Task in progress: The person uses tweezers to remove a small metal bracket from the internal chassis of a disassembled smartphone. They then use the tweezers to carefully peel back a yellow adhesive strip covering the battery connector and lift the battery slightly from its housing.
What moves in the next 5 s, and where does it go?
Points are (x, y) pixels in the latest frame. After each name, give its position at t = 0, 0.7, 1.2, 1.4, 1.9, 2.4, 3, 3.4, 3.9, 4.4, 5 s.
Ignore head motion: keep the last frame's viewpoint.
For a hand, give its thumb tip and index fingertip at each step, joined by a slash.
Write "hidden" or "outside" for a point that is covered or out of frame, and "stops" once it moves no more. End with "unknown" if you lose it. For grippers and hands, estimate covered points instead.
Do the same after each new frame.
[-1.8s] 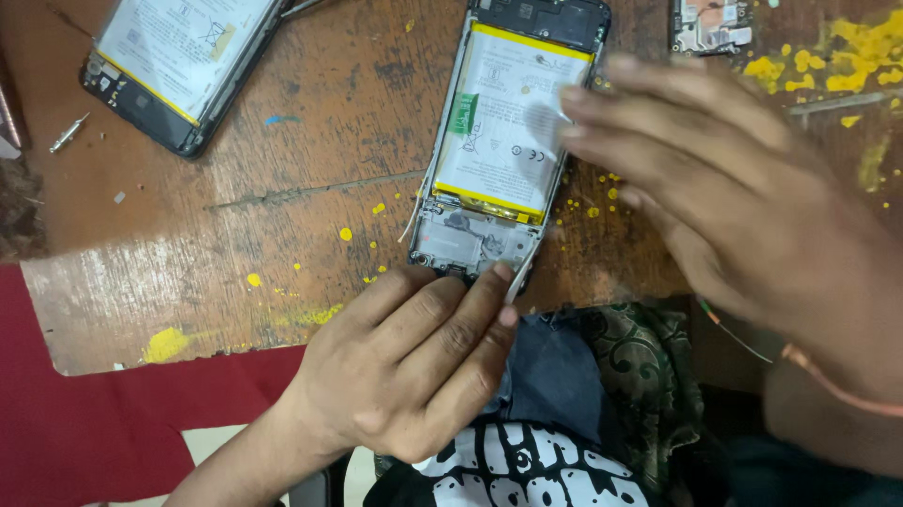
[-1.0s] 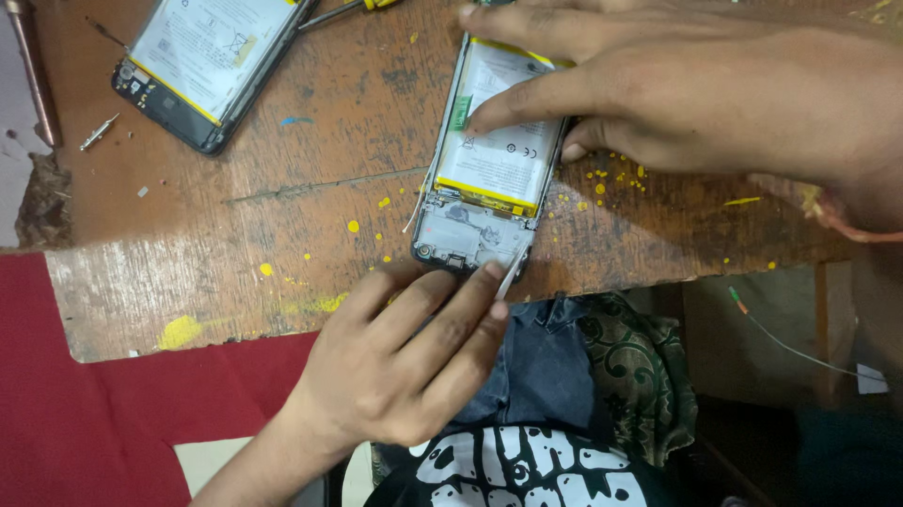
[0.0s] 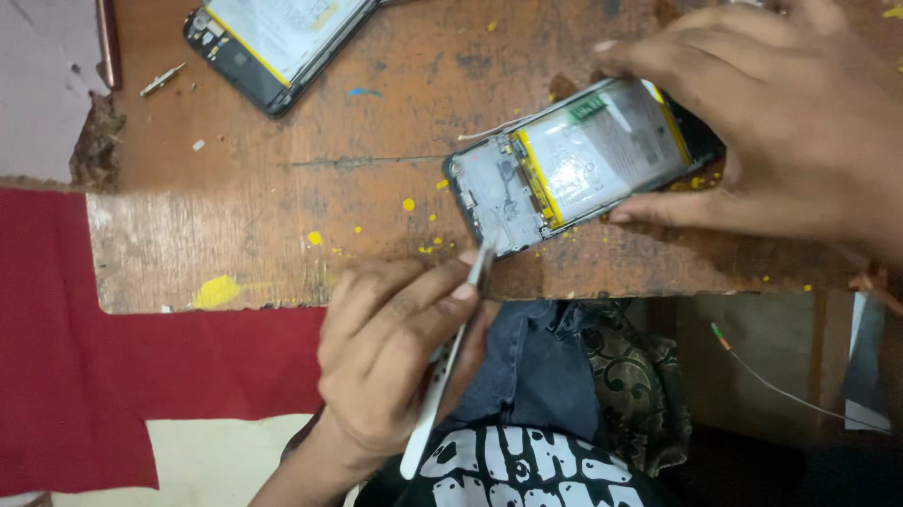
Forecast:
metal tweezers: (447, 359) (432, 328) (429, 321) (425, 318) (425, 317) (428, 317) (446, 325) (464, 323) (466, 327) (469, 335) (457, 341)
small bent flex cable with metal tab: hidden hidden hidden hidden hidden (542, 231) (556, 237) (571, 238) (569, 240) (568, 245) hidden
left hand: (484, 300)/(460, 293) (496, 306)/(461, 268) (493, 295)/(462, 267) (491, 294)/(464, 267) (490, 286)/(466, 271) (490, 290)/(470, 276) (510, 297)/(488, 286) (522, 306)/(500, 284) (526, 309)/(504, 286) (532, 313)/(511, 291) (512, 316)/(478, 293)
right hand: (635, 224)/(616, 59) (625, 249)/(655, 92) (622, 255)/(649, 92) (619, 251)/(648, 96) (619, 253)/(643, 99) (622, 257)/(645, 105) (619, 256)/(646, 103) stops

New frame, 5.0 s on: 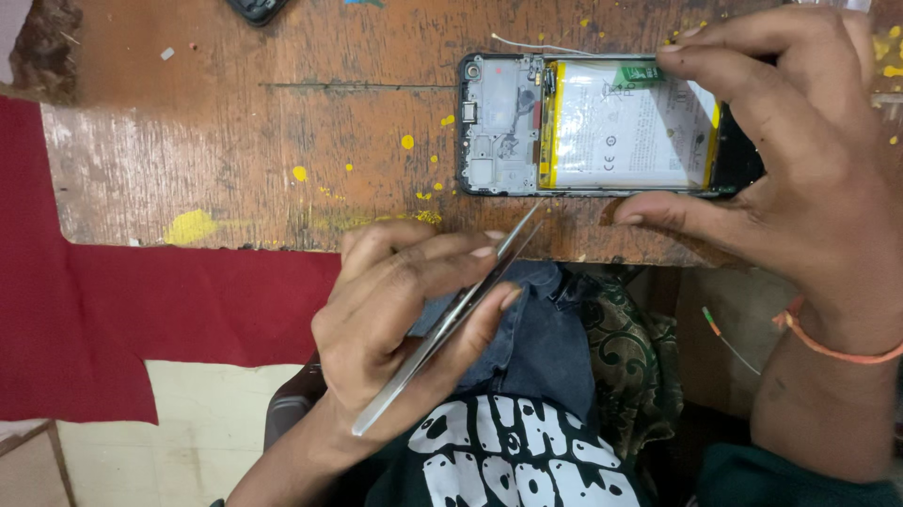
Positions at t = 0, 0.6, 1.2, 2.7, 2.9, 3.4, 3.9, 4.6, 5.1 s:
metal tweezers: (451, 317) (466, 330) (479, 317) (462, 316) (461, 321) (463, 314) (466, 310) (462, 312) (470, 314)
left hand: (513, 293)/(478, 266) (519, 290)/(489, 264) (535, 280)/(508, 257) (525, 279)/(500, 264) (520, 288)/(493, 270) (520, 275)/(498, 259) (522, 273)/(498, 259) (521, 277)/(501, 260) (526, 279)/(510, 264)

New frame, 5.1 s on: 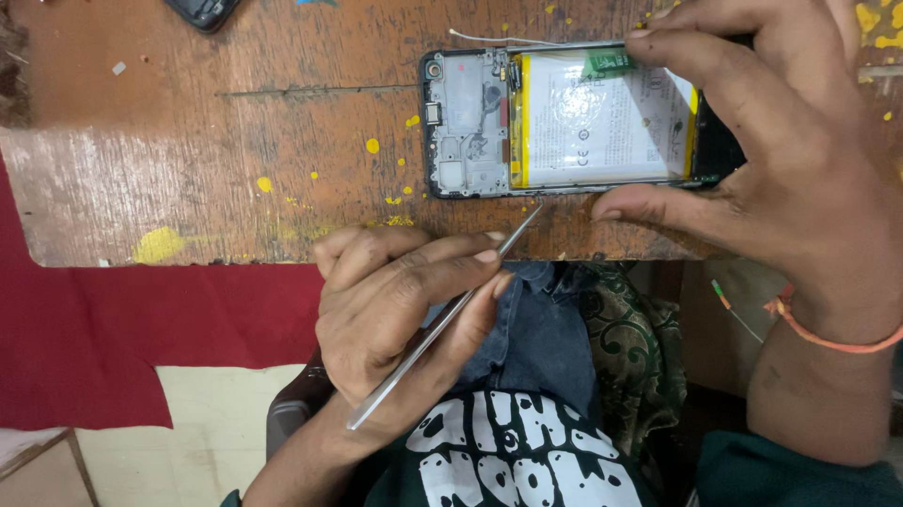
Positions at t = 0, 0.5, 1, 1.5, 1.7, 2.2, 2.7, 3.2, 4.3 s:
opened smartphone with green battery tab: (584, 120) (580, 120) (578, 115) (566, 125) (575, 120) (607, 95) (590, 107) (431, 171) (431, 171)
metal tweezers: (446, 317) (447, 324) (415, 340) (44, 319) (36, 313) (79, 326) (117, 327) (100, 330) (87, 347)
small bent flex cable with metal tab: (547, 204) (554, 214) (551, 223) (137, 163) (76, 165) (30, 189) (52, 180) (22, 191) (86, 186)
left hand: (504, 277)/(484, 264) (511, 287)/(488, 272) (485, 314)/(462, 299) (103, 250)/(75, 257) (66, 255)/(36, 264) (66, 295)/(27, 288) (109, 288)/(65, 286) (97, 283)/(35, 288) (96, 302)/(22, 301)
right hand: (608, 223)/(646, 50) (607, 215)/(644, 50) (604, 209)/(643, 44) (604, 205)/(630, 31) (627, 194)/(646, 26) (665, 164)/(680, 0) (628, 169)/(682, 11) (167, 261)/(93, 213) (134, 187)/(140, 175)

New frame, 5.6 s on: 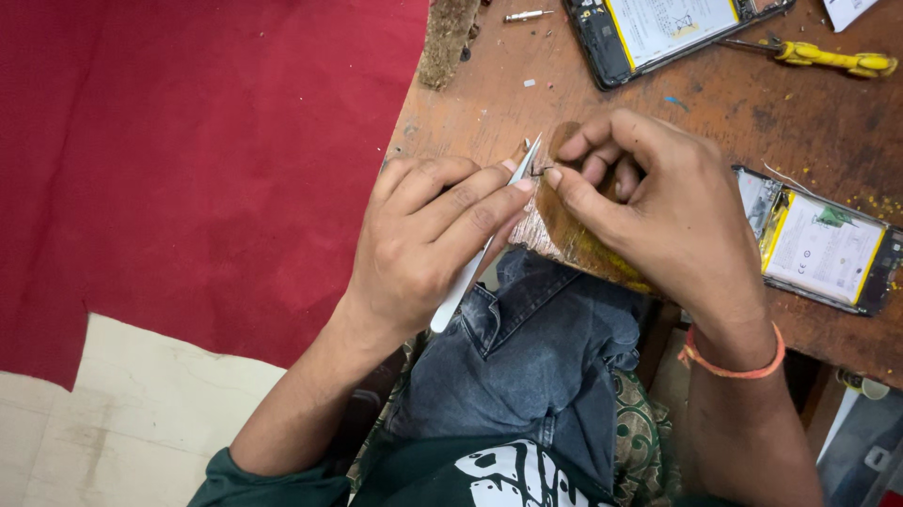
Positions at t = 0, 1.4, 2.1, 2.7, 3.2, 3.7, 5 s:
metal tweezers: (490, 235) (431, 218) (430, 214) (427, 242) (561, 434) outside (691, 465)
small bent flex cable with metal tab: (536, 166) (537, 113) stops
thin black flex cable with metal tab: hidden outside hidden hidden (821, 377) (849, 432) (809, 406)
left hand: (523, 216)/(527, 186) (460, 187)/(440, 167) (459, 189)/(442, 170) (453, 212)/(437, 194) (586, 394)/(599, 392) outside (730, 447)/(766, 444)
right hand: (560, 177)/(576, 156) outside outside outside (901, 369)/(847, 364) outside/(878, 428) (874, 438)/(831, 395)

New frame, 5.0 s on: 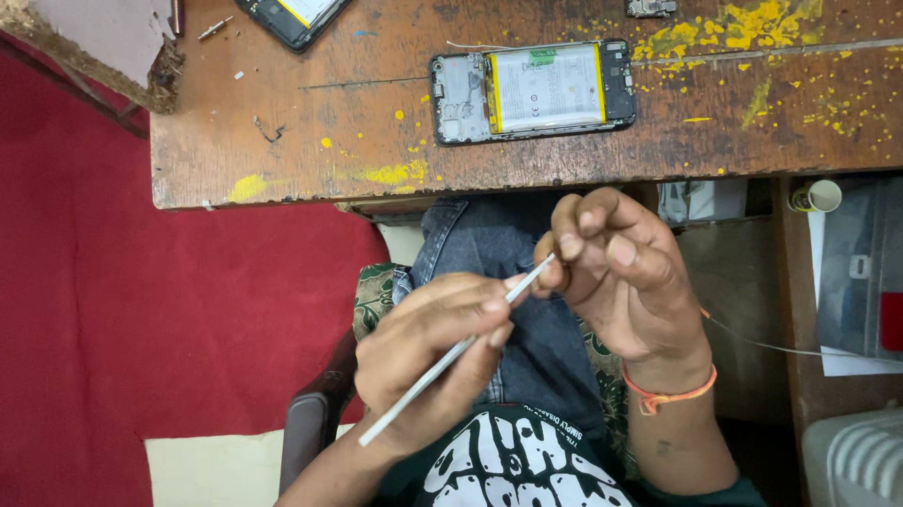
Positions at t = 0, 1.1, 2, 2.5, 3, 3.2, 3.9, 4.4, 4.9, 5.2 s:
opened smartphone with green battery tab: (532, 92) (532, 92) (532, 92) (532, 92) (531, 110) (533, 110) (527, 87) (527, 95) stops
metal tweezers: (457, 351) (453, 304) (451, 288) (445, 288) (396, 205) (408, 202) (427, 167) (432, 175) stops
thin black flex cable with metal tab: (562, 251) (521, 210) (514, 210) (515, 212) (488, 168) (493, 161) (503, 132) (504, 142) (510, 161) (511, 163)
left hand: (505, 319)/(498, 301) (476, 276)/(469, 253) (464, 279)/(480, 237) (466, 276)/(475, 238) (435, 197)/(456, 165) (449, 192)/(469, 159) (457, 166)/(475, 127) (461, 174)/(482, 137) stops
right hand: (618, 248)/(589, 232) (536, 211)/(523, 224) (529, 220)/(517, 244) (527, 223)/(512, 244) (544, 195)/(547, 90) (553, 197)/(529, 83) (549, 197)/(541, 126) (549, 194)/(529, 176) (541, 200)/(515, 183) (543, 203)/(514, 191)

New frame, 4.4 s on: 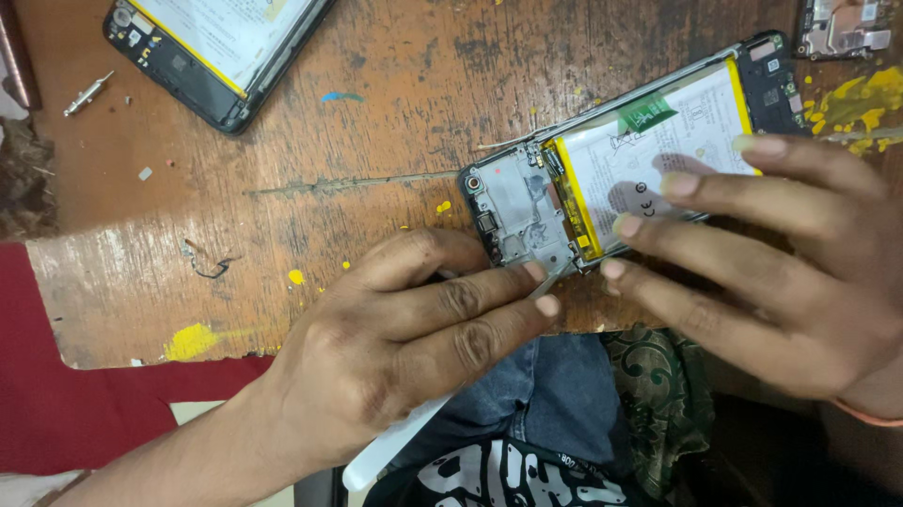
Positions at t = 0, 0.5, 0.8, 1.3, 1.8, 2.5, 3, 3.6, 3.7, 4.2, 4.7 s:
left hand: (512, 353)/(552, 293) (511, 348)/(556, 289) (515, 346)/(562, 285) (517, 356)/(561, 285) (530, 352)/(555, 283) (528, 344)/(553, 278) (530, 343)/(548, 281) (530, 342)/(548, 283) (529, 341)/(546, 285) (530, 338)/(547, 281) (504, 349)/(548, 283)
right hand: (641, 303)/(613, 283) (627, 316)/(589, 295) (628, 313)/(585, 300) (638, 320)/(592, 293) (643, 308)/(597, 288) (662, 309)/(593, 297) (659, 314)/(589, 293) (655, 317)/(589, 293) (654, 314)/(588, 290) (650, 311)/(585, 289) (651, 319)/(590, 292)

